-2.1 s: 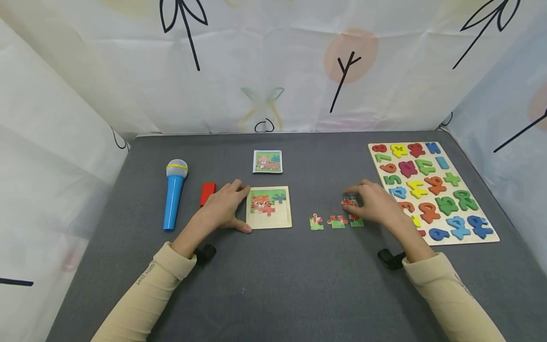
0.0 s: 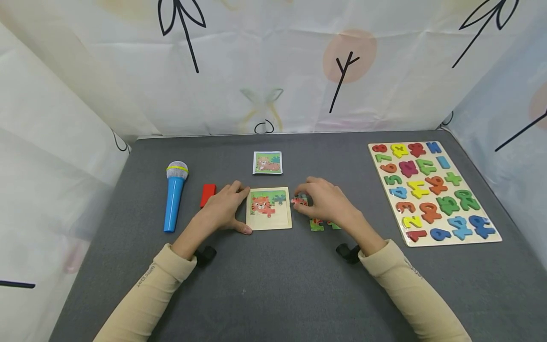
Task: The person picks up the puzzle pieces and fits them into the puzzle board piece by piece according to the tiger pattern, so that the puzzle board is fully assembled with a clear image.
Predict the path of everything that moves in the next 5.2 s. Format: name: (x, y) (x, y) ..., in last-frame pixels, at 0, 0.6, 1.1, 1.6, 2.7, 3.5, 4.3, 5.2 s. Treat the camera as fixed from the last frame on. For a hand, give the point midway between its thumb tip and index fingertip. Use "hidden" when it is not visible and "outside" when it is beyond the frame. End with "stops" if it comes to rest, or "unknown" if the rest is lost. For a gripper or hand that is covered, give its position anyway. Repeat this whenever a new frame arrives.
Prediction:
red and teal jigsaw piece: (301, 199) (280, 206) stops
right hand: (293, 204) (272, 209) (272, 210) (272, 210) (275, 209) (298, 207) (309, 227) (309, 227)

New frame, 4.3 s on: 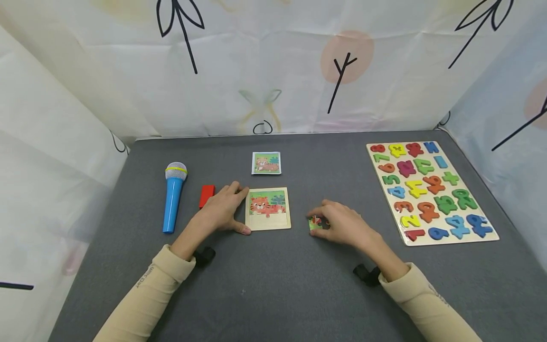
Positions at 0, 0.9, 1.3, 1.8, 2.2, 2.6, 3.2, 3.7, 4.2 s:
green corner jigsaw piece with tiger paw: (315, 223) (315, 223) (306, 222) (279, 220) (264, 219) (256, 218) stops
right hand: (308, 227) (308, 227) (299, 227) (272, 225) (257, 224) (250, 225) (255, 221) (255, 221) (268, 217)

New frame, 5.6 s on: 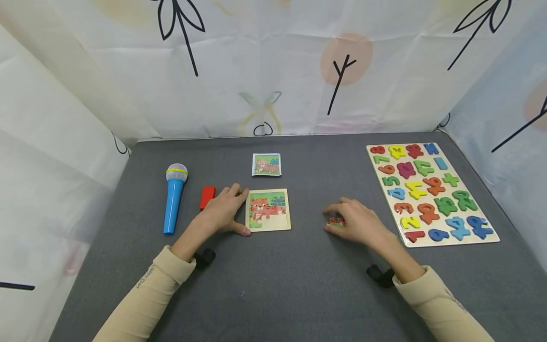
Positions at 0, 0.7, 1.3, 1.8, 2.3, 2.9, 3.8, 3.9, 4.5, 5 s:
green edge jigsaw piece with tiger legs: (337, 221) (336, 221) (336, 222) (335, 223) (324, 220) (294, 219) (268, 220) stops
right hand: (324, 222) (327, 224) (328, 226) (328, 226) (316, 223) (287, 223) (261, 224) (261, 223) (262, 222) (268, 221)

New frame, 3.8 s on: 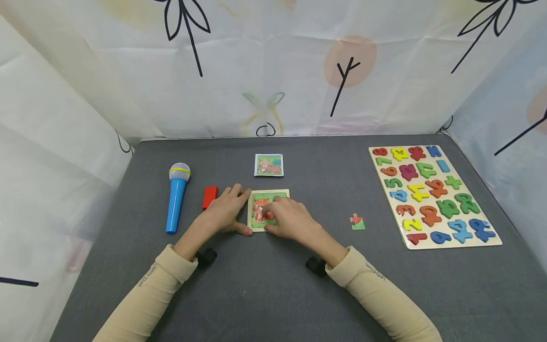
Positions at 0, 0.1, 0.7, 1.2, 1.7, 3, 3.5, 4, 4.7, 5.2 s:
green and red corner jigsaw piece: (357, 223) (357, 223) (357, 223) (357, 223) (357, 223) hidden (357, 222) (358, 222) (356, 223) (343, 221)
right hand: (263, 224) (263, 223) (265, 223) (270, 222) (274, 220) (334, 221) (347, 224) (348, 226) (345, 227) (333, 224)

